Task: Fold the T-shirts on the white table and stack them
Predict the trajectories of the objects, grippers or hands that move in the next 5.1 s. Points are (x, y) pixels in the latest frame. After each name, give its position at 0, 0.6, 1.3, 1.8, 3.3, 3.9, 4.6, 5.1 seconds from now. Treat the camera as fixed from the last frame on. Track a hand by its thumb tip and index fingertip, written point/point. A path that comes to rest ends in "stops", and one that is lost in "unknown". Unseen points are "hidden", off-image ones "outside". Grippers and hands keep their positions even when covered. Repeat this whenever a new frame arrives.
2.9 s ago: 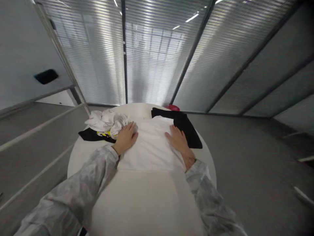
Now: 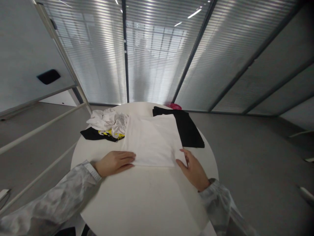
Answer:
folded white T-shirt: (153, 140) (155, 147) (155, 148) (156, 145) (174, 125) (176, 124) (181, 128) (179, 127)
left hand: (131, 166)/(137, 161) (125, 171)/(124, 173) (135, 128)/(129, 130) (139, 116)/(137, 119) (155, 125)/(152, 127) (155, 124)/(152, 127) (165, 126)/(160, 130) (157, 127)/(155, 126)
right hand: (178, 159)/(179, 151) (187, 171)/(188, 166) (177, 131)/(178, 133) (176, 124)/(176, 123) (189, 132)/(194, 134) (195, 128)/(195, 130) (202, 134)/(203, 138) (199, 134)/(204, 129)

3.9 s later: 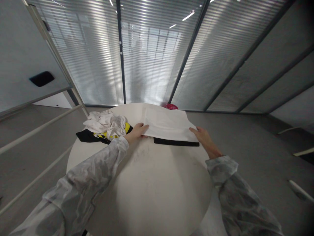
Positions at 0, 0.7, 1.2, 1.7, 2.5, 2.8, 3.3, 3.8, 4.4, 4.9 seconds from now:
folded white T-shirt: (169, 125) (175, 129) (174, 128) (172, 122) stops
loose white T-shirt: (105, 124) (105, 124) (105, 124) (105, 124) (105, 124) (105, 124) (112, 122) (139, 130) (146, 139) (152, 139)
left hand: (150, 125)/(148, 128) (160, 127)/(156, 131) (153, 128)/(151, 127) (163, 145)/(161, 131) (147, 143)/(149, 135) (134, 134)/(134, 128) (114, 124)/(110, 125) (138, 135)/(142, 130) (134, 134)/(136, 133) (141, 151)/(143, 137)
right hand: (189, 128)/(190, 130) (197, 133)/(198, 137) (194, 133)/(198, 129) (176, 135)/(179, 127) (172, 131)/(175, 125) (167, 133)/(168, 125) (167, 132)/(168, 126) (162, 133)/(163, 123) (162, 132)/(160, 132) (180, 125)/(177, 125)

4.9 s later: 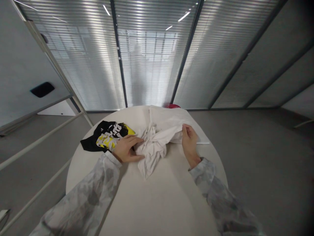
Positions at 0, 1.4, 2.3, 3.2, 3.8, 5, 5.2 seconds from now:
loose white T-shirt: (154, 145) (151, 139) stops
left hand: (144, 157)/(145, 142) (123, 133)/(127, 128) (150, 157)/(151, 142) (118, 129)/(119, 126) (139, 144)/(142, 142) (151, 155)/(153, 155) (145, 151)/(149, 149)
right hand: (184, 126)/(181, 127) (175, 137)/(172, 129) (158, 143)/(154, 141) (171, 135)/(170, 135) (174, 130)/(175, 133) (156, 150)/(153, 145) (160, 149)/(156, 149)

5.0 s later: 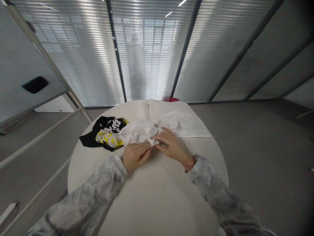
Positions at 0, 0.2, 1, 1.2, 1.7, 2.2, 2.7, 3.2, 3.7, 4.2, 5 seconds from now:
loose white T-shirt: (146, 132) (147, 133) (147, 146) (149, 136) (151, 137) (151, 136) (150, 137) (153, 136) (152, 134) (142, 140) (148, 155)
left hand: (150, 149)/(152, 149) (144, 145)/(148, 144) (163, 136)/(165, 136) (152, 112)/(149, 113) (139, 127)/(135, 128) (134, 128)/(132, 129) (134, 139)/(139, 133) (133, 127)/(133, 128) (124, 129)/(124, 122) (126, 145)/(133, 134) (133, 132)/(129, 138)
right hand: (155, 144)/(151, 140) (159, 142)/(155, 143) (157, 155)/(154, 154) (170, 140)/(170, 138) (171, 130)/(173, 125) (177, 127)/(177, 126) (166, 135)/(166, 134) (182, 127)/(183, 125) (181, 120)/(183, 116) (165, 146)/(158, 147) (166, 126)/(164, 127)

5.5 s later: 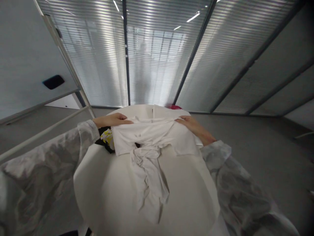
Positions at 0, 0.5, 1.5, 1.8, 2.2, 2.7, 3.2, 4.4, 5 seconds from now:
loose white T-shirt: (151, 150) (152, 146) (153, 143) (153, 140) (153, 143) (155, 144) (158, 141) (158, 145) (159, 139)
left hand: (131, 124)/(126, 125) (130, 124)/(125, 122) (124, 124)/(119, 123) (122, 111)/(117, 114) (132, 129)/(130, 125) (145, 172)/(153, 147) (154, 173)/(155, 171) (127, 132)/(128, 133) (139, 150)/(138, 151)
right hand: (175, 120)/(175, 122) (175, 124)/(178, 123) (184, 124)/(187, 126) (190, 119)/(191, 120) (173, 133)/(173, 128) (167, 143)/(166, 141) (178, 155)/(173, 142) (196, 152)/(196, 153) (187, 139)/(187, 139)

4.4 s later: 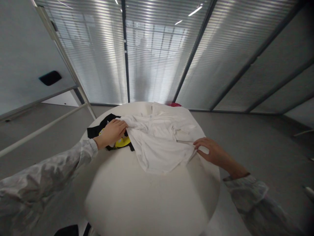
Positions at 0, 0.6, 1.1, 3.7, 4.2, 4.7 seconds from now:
left hand: (126, 129)/(128, 130) (138, 147)/(137, 148) (125, 154)/(123, 159) (130, 107)/(126, 105) (130, 186)/(135, 165) (119, 171)/(128, 170)
right hand: (195, 150)/(196, 150) (187, 137)/(187, 136) (190, 151)/(188, 152) (182, 114)/(183, 108) (182, 158)/(180, 156) (194, 175)/(189, 172)

